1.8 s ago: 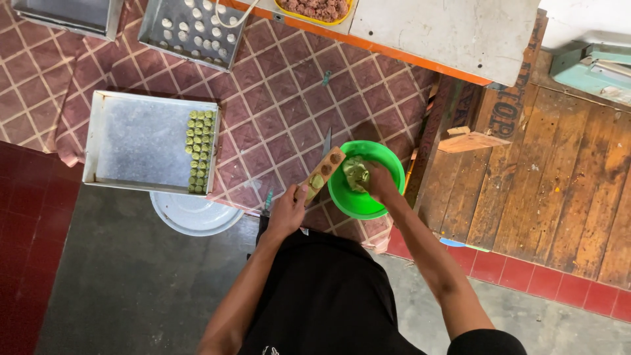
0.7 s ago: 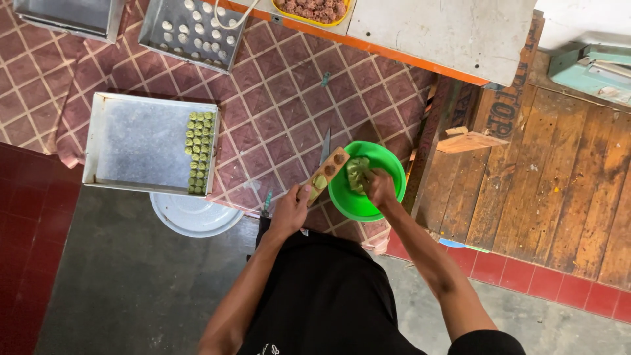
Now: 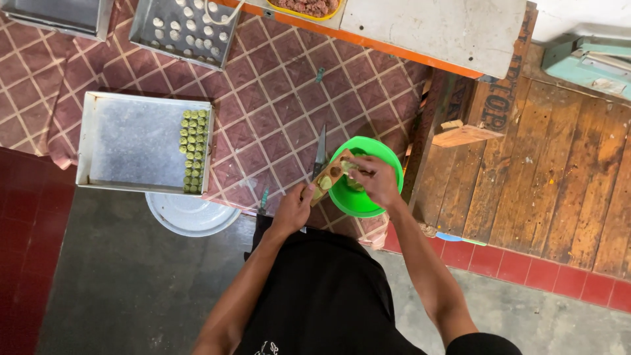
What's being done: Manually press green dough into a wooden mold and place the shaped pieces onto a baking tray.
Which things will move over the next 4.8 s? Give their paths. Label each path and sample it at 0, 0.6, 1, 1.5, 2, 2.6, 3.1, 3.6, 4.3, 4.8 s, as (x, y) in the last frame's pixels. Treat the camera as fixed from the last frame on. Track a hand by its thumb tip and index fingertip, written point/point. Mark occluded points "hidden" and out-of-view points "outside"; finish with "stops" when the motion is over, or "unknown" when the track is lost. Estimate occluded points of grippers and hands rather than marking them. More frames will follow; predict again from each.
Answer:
wooden mold: (329, 177) (335, 180) (336, 181) (344, 182) (346, 181) (344, 180) (345, 180) (325, 176) stops
left hand: (311, 186)/(309, 193) (320, 189)/(312, 198) (320, 190)/(314, 198) (332, 197)/(321, 201) (337, 200)/(325, 198) (338, 201)/(323, 193) (337, 199)/(323, 195) (311, 190)/(306, 193) stops
right hand: (351, 173)/(351, 159) (341, 178)/(343, 168) (350, 173)/(366, 149) (352, 176)/(350, 168) (354, 175)/(355, 165) (353, 171)/(348, 168) (360, 169)/(351, 166) (353, 185)/(375, 164) (345, 185)/(367, 176) (344, 186)/(361, 187)

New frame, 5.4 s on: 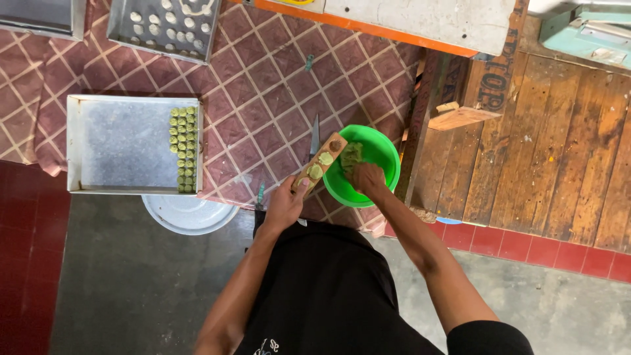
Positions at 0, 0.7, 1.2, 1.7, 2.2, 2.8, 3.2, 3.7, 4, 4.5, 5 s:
wooden mold: (319, 165) (315, 166) (317, 165) (326, 169) (332, 173) (332, 174) (335, 179) (329, 173) (332, 173) (339, 174) (340, 181)
left hand: (306, 179)/(301, 184) (302, 181)/(296, 187) (304, 180)/(299, 184) (314, 183)/(305, 188) (321, 188)/(311, 192) (321, 187)/(312, 192) (328, 193)/(316, 197) (319, 189)/(310, 192) (323, 190)/(311, 193) (334, 191)/(320, 191) (325, 194)/(317, 201)
right hand: (344, 174)/(359, 178) (351, 172)/(360, 170) (361, 159)/(356, 168) (355, 164)/(360, 174) (350, 160)/(360, 167) (354, 168)/(359, 149) (350, 168)/(350, 156) (353, 166)/(355, 150) (354, 163)/(358, 151) (357, 161)/(359, 155) (359, 178)/(363, 148)

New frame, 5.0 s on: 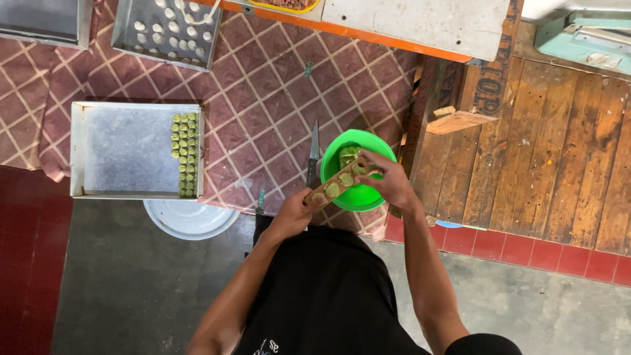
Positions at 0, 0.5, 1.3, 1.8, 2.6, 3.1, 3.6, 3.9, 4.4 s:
wooden mold: (337, 184) (334, 188) (314, 202) (340, 198) (336, 194) (318, 192) (302, 191) (276, 184) (282, 182)
black-handled knife: (314, 157) (314, 157) (314, 157) (314, 157) (314, 157) (314, 157) (314, 157) (314, 157) (326, 159)
left hand: (322, 197)/(314, 204) (318, 199)/(312, 206) (289, 208)/(287, 214) (323, 213)/(318, 213) (318, 205)/(316, 211) (300, 203)/(299, 213) (286, 203)/(284, 211) (258, 190)/(269, 208) (266, 185)/(275, 204)
right hand: (356, 181)/(360, 151) (361, 170)/(358, 155) (338, 198)/(343, 176) (372, 182)/(367, 167) (383, 162)/(375, 155) (341, 167)/(343, 160) (311, 174)/(315, 172) (304, 177)/(307, 174) (312, 178)/(334, 167)

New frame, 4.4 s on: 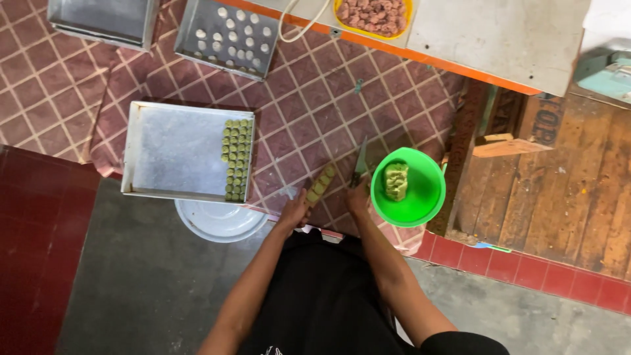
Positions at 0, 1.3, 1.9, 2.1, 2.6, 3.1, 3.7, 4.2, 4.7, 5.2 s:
wooden mold: (318, 187) (317, 185) (316, 185) (315, 185) (313, 185) (308, 175) (300, 173) (290, 177) (293, 180) (306, 177)
black-handled knife: (359, 168) (312, 195) (325, 185) (325, 183) (334, 175) (336, 167) (346, 153) (347, 161) stops
left hand: (304, 190)/(309, 209) (309, 197)/(307, 211) (307, 201)/(305, 211) (305, 198)/(304, 207) (304, 196)/(302, 209) (300, 198)/(297, 197) (288, 193)/(292, 199) (278, 197)/(284, 204) (281, 199)/(287, 207) (301, 198)/(302, 211)
right hand: (342, 185)/(363, 175) (328, 212)/(321, 198) (333, 189)/(335, 193) (331, 187)/(334, 194) (337, 182)/(339, 189) (341, 183)/(349, 179) (335, 178)/(348, 161) (314, 171)/(328, 150) (320, 178)/(327, 175) (408, 191)/(408, 185)

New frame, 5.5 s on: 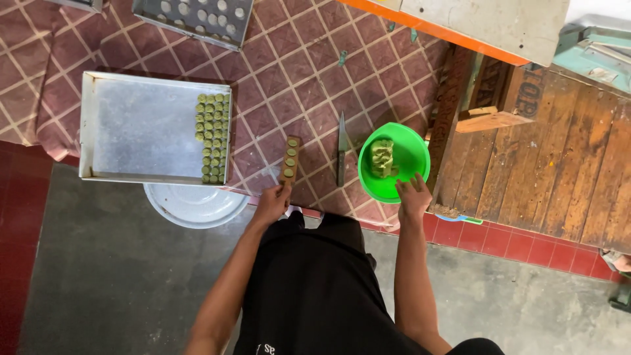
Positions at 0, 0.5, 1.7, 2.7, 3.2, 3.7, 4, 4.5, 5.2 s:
wooden mold: (290, 163) (297, 162) (325, 115) (321, 121) (334, 115) (328, 108) (335, 102) (330, 111) (329, 111)
left hand: (290, 185)/(289, 199) (298, 183)/(302, 193) (289, 190)/(294, 193) (284, 193)/(289, 195) (279, 195)/(284, 195) (281, 194)/(287, 194) (283, 194)/(288, 194) stops
right hand: (404, 182)/(416, 172) (308, 164)/(291, 177) (334, 127)/(334, 119) (325, 134)/(333, 119) (342, 124)/(337, 135) (336, 123)/(342, 115) (342, 122)/(345, 114) (335, 131)/(343, 118) (339, 125)/(337, 132)

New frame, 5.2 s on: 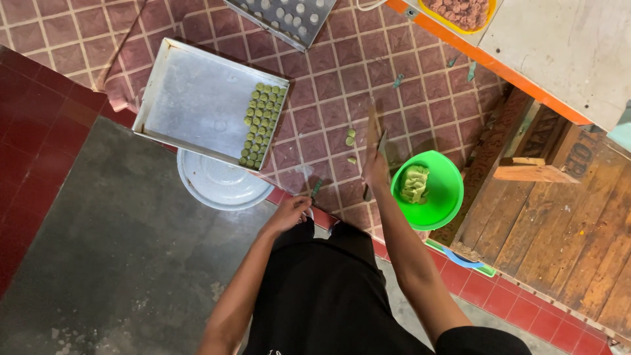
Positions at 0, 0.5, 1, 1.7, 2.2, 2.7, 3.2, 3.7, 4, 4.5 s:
round green dough piece: hidden hidden (357, 172) (357, 172) (351, 173) (307, 181) (279, 170) (250, 139) (255, 148) (250, 151)
left hand: (310, 202)/(312, 203) (307, 203)/(310, 202) (311, 204)/(314, 206) (310, 210)/(314, 209) (308, 218)/(310, 215) (295, 197)/(292, 177) (274, 175)/(283, 168) (256, 151)/(255, 144) (258, 157)/(255, 144) (249, 154)/(248, 148)
right hand: (374, 147)/(368, 154) (366, 153)/(372, 158) (381, 159)/(383, 159) (350, 171)/(364, 162) (347, 172)/(348, 168) (304, 179)/(310, 172) (279, 176)/(284, 173) (337, 203)/(338, 203) (345, 210)/(344, 210) (360, 182)/(368, 182)

